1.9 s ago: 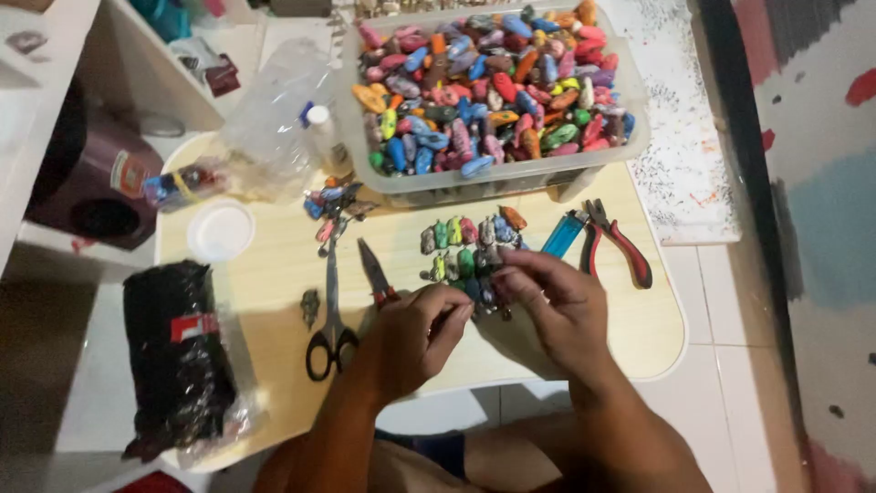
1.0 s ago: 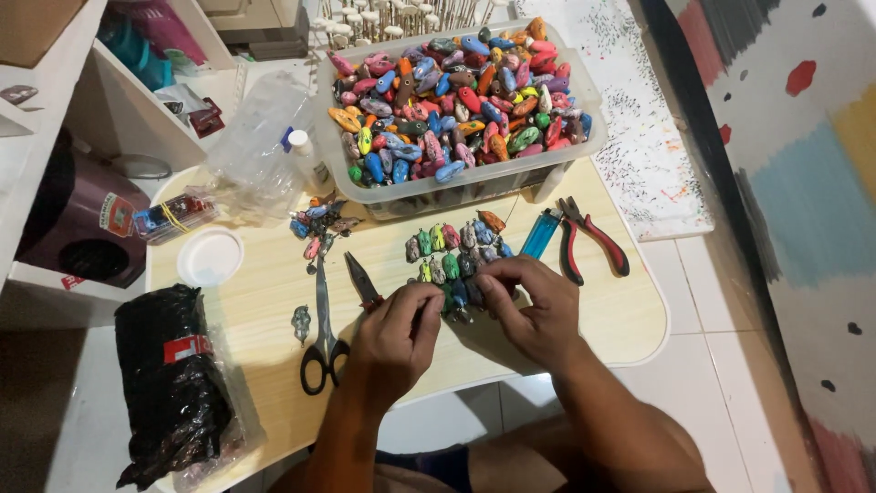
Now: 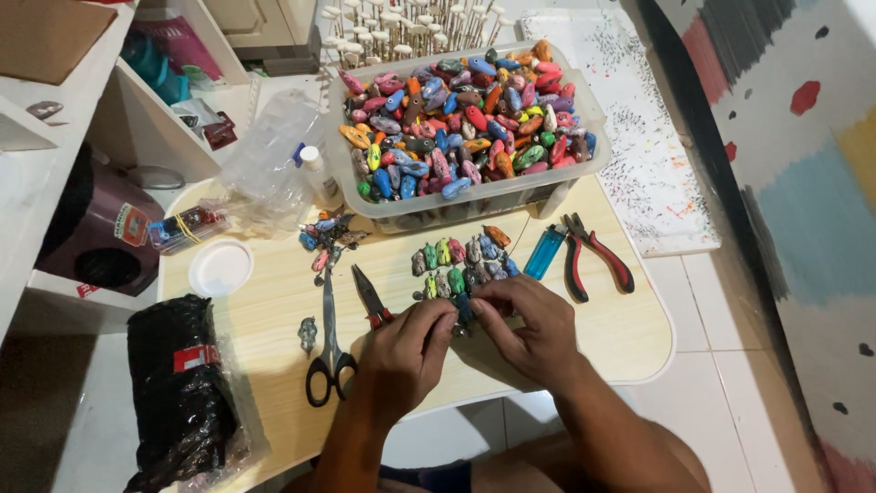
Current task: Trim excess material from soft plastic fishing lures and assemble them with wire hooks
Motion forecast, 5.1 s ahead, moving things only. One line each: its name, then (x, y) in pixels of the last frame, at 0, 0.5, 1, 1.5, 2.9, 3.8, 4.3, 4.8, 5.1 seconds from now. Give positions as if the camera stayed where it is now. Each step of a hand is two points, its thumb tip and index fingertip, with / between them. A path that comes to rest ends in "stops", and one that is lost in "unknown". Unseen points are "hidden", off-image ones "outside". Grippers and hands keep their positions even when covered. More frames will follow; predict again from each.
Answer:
red lure body: hidden hidden hidden hidden hidden (552, 151) (536, 148) (539, 128) (543, 137)
left hand: (448, 322)/(451, 310) (449, 322)/(450, 311) (447, 321)/(450, 310) (441, 317)/(444, 312) (370, 291)/(378, 287) (374, 289)/(382, 288) (373, 290)/(383, 288) (377, 290)/(387, 290) (383, 290)/(392, 287)
right hand: (475, 306)/(478, 295) (474, 307)/(475, 297) (475, 308)/(475, 296) (473, 305)/(475, 291) (526, 185)/(539, 149) (554, 169)/(567, 158) (541, 163)/(561, 148) (542, 149)/(558, 128) (545, 158)/(562, 138)

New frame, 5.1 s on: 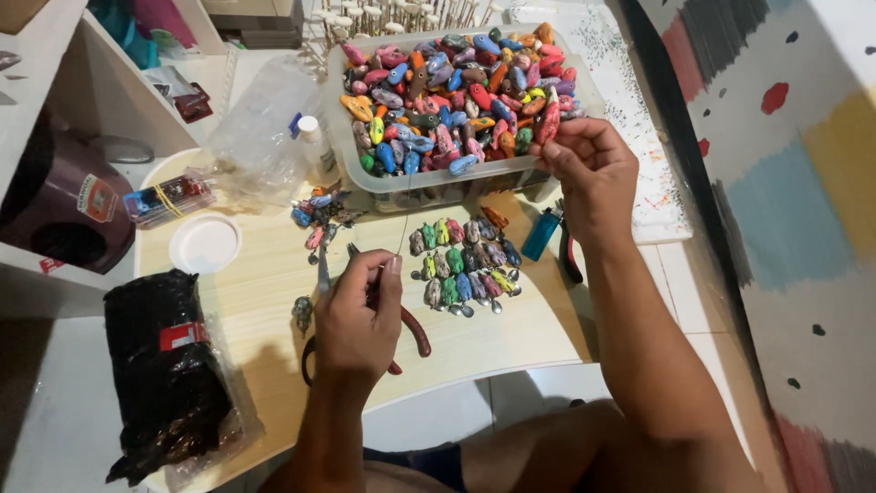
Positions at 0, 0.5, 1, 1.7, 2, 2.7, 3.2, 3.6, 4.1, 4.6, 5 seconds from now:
red lure body: (549, 123) (556, 130) (544, 142) (553, 135) (547, 132) hidden hidden hidden hidden hidden hidden
bright pink lure body: hidden hidden hidden hidden hidden hidden hidden (505, 145) (534, 137) (548, 135) hidden
right hand: (551, 144)/(567, 126) (559, 157)/(571, 141) (531, 158)/(548, 140) (550, 148)/(556, 140) (549, 147)/(556, 134) (495, 175)/(499, 153) (464, 190)/(480, 152) (507, 165)/(513, 152) (534, 145)/(538, 140) (546, 140)/(559, 140) (557, 141)/(552, 125)

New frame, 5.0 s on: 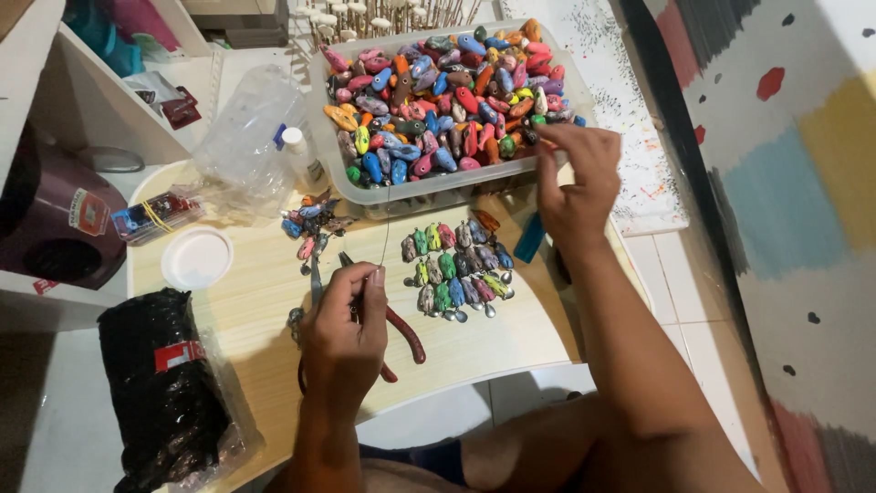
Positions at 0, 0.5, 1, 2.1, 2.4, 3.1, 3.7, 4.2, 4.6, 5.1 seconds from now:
left hand: (375, 275)/(381, 274) (380, 280)/(381, 272) (378, 280)/(379, 272) (376, 281)/(377, 273) (342, 276)/(343, 267) stops
right hand: (540, 139)/(534, 124) (485, 175)/(497, 133) (499, 159)/(512, 133) (449, 199)/(449, 155) (455, 177)/(451, 134) (377, 179)/(391, 162) (441, 133)/(442, 117) (437, 131)/(430, 101) (550, 81)/(561, 72) (542, 79)/(545, 66)

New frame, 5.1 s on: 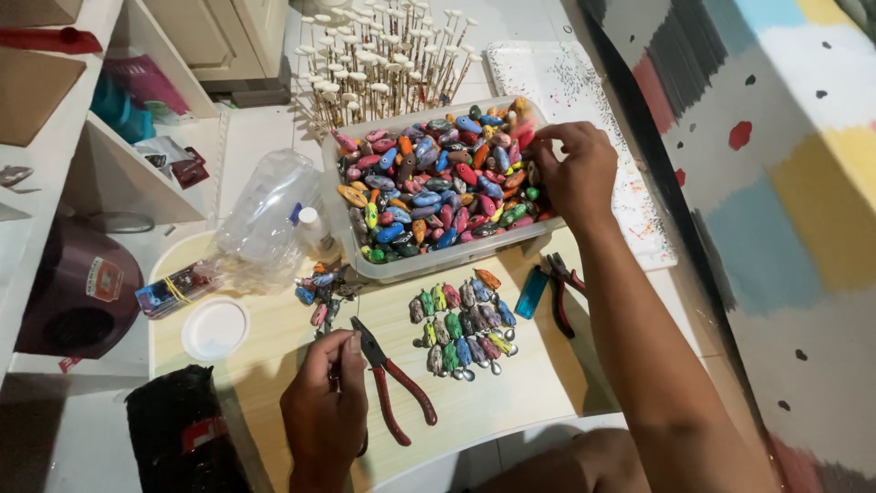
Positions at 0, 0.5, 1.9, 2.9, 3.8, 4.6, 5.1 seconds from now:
pale pink lure body: hidden hidden hidden (477, 180) (461, 203) (477, 172) (476, 168)
right hand: (538, 149)/(540, 138) (512, 186)/(530, 148) (485, 197)/(490, 191) (489, 193)/(487, 182) (473, 211)/(476, 197) (461, 206)/(464, 202) (455, 199)/(457, 187)

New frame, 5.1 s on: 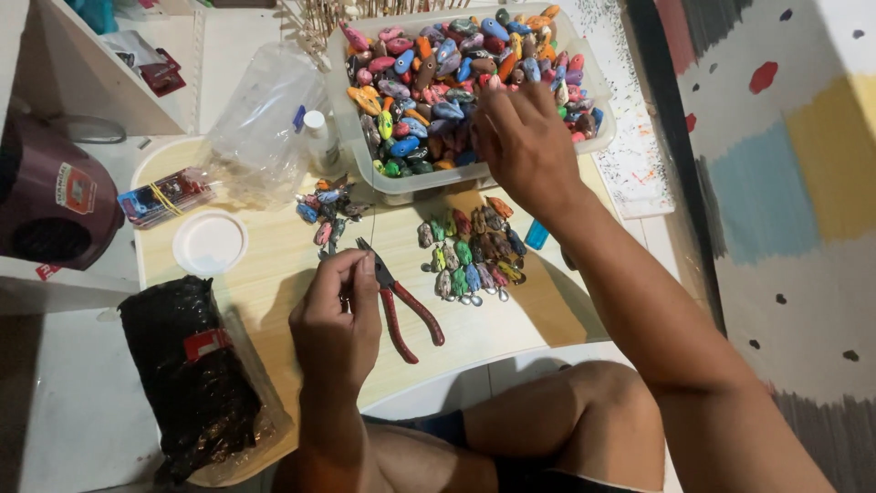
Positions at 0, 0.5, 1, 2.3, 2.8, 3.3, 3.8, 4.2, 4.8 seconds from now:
thin metal wire: hidden (371, 237) (378, 234) (436, 256) (429, 269) (429, 256) (424, 258) stops
light pink lure body: hidden hidden (538, 153) (549, 261) (493, 305) (435, 285) (428, 280) (451, 289) (385, 291)
left hand: (368, 266)/(364, 256) (362, 263)/(368, 259) (369, 262)/(374, 257) (437, 285)/(431, 276) (514, 315)/(512, 285) (448, 285)/(441, 273) (439, 289)/(424, 264) (463, 298)/(459, 271) (406, 279)/(392, 270)
right hand: (475, 113)/(479, 97) (448, 131)/(458, 128) (538, 171)/(547, 167) (555, 267)/(553, 256) (504, 318)/(506, 320) (545, 261)/(548, 245) (540, 263)/(540, 247) (533, 265)/(534, 247) (525, 262)/(529, 241)

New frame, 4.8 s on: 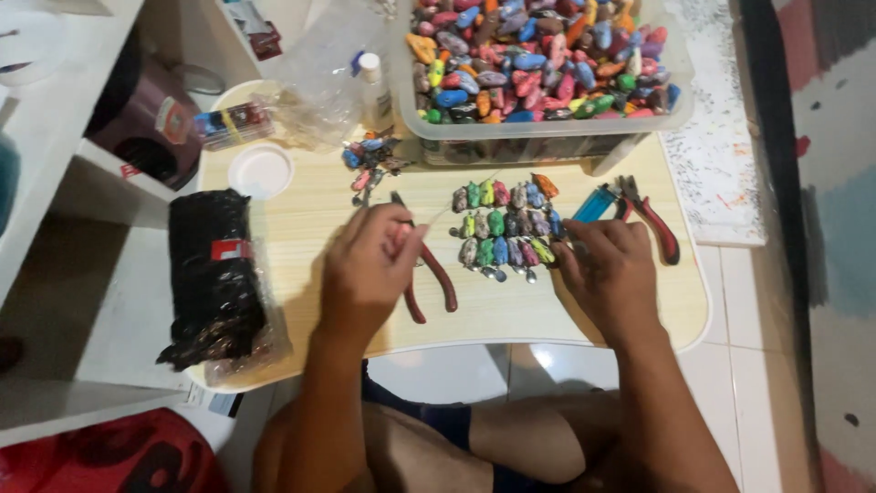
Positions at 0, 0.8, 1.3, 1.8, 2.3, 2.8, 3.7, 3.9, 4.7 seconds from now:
light pink lure body: (400, 237) (409, 228) (417, 229) (415, 230) (439, 231) (440, 215) hidden hidden hidden
left hand: (421, 230)/(409, 218) (425, 226)/(418, 210) (430, 227)/(426, 214) (428, 243)/(424, 210) (462, 255)/(471, 233) (470, 236)/(453, 228) (343, 181)/(332, 170) (351, 179)/(339, 167) (352, 158)/(346, 149)
right hand: (556, 245)/(563, 223) (551, 242)/(561, 220) (564, 240)/(565, 221) (546, 241)/(542, 213) (559, 221)/(560, 206) (528, 245)/(526, 215) (512, 259)/(514, 224) stops

